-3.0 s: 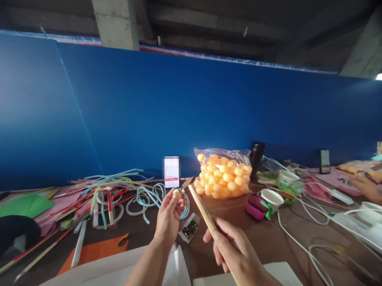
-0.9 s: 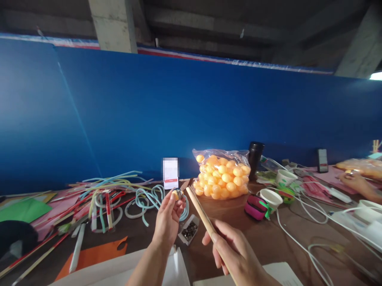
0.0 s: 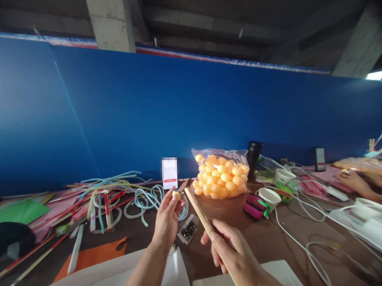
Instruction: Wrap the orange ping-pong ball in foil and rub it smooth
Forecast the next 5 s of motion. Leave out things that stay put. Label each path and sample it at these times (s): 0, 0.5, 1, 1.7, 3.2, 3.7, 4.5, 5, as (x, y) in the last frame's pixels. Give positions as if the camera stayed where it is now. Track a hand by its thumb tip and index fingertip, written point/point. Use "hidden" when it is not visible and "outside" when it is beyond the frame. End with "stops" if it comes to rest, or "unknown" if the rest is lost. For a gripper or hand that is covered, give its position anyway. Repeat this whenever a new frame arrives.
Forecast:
left hand: (177, 196)/(174, 187) (179, 196)/(177, 188) (179, 196)/(177, 187) (181, 196)/(179, 189) (185, 197)/(181, 191) (184, 197)/(180, 191) (174, 195)/(175, 190) (175, 195)/(175, 190)

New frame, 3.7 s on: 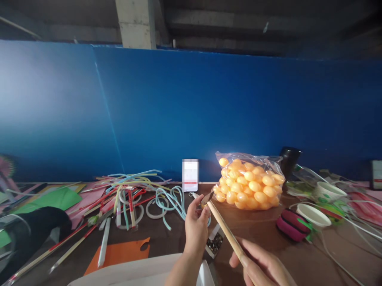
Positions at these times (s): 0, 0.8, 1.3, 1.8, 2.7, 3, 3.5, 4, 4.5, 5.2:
orange ping-pong ball partly covered in silver: (206, 207) (201, 200) (201, 200) (204, 201) (203, 201) (204, 201) (204, 201) (202, 202) stops
left hand: (210, 204)/(204, 196) (200, 201)/(200, 196) (201, 202)/(199, 195) (203, 203)/(200, 191) (202, 203)/(199, 192) (202, 203)/(200, 191) (203, 203)/(201, 191) (201, 202)/(199, 191) (201, 201)/(200, 194) (198, 201)/(200, 198)

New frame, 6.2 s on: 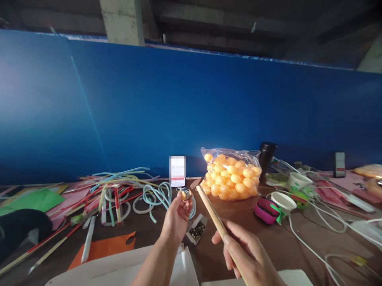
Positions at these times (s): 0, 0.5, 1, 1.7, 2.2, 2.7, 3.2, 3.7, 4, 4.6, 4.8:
small hammer with wooden handle: (221, 227) (217, 230) (217, 230) (217, 231) (223, 227) (216, 231) (219, 229) (234, 222) (238, 235) (232, 239) (216, 214)
right hand: (221, 232)/(215, 235) (218, 236)/(211, 236) (217, 234)/(212, 242) (218, 233)/(213, 241) (223, 230)/(216, 235) (217, 236)/(212, 244) (218, 234)/(211, 236) (230, 224)/(224, 218) (234, 237)/(228, 232) (229, 238)/(227, 237) (221, 228)/(214, 225)

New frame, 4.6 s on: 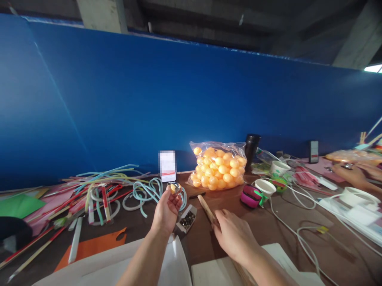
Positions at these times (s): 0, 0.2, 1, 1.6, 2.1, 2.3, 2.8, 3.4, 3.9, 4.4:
orange ping-pong ball partly covered in silver: (175, 188) (175, 188) (176, 189) (177, 189) (180, 188) (182, 188) (187, 191) (190, 192) stops
small hammer with wooden handle: (215, 222) (229, 262) stops
left hand: (171, 187)/(175, 187) (171, 187)/(176, 187) (172, 187)/(176, 187) (173, 187)/(175, 188) (178, 189)/(179, 184) (179, 190)/(179, 183) (188, 193)/(184, 183) (194, 197)/(189, 185) stops
right hand: (217, 224)/(215, 223) (209, 215)/(203, 214) (188, 216)/(185, 212) (192, 208)/(189, 210) (194, 192)/(196, 199) (196, 193)/(197, 200) (195, 194)/(194, 192) (196, 194)/(196, 192) (197, 195)/(197, 194) (198, 194)/(200, 195)

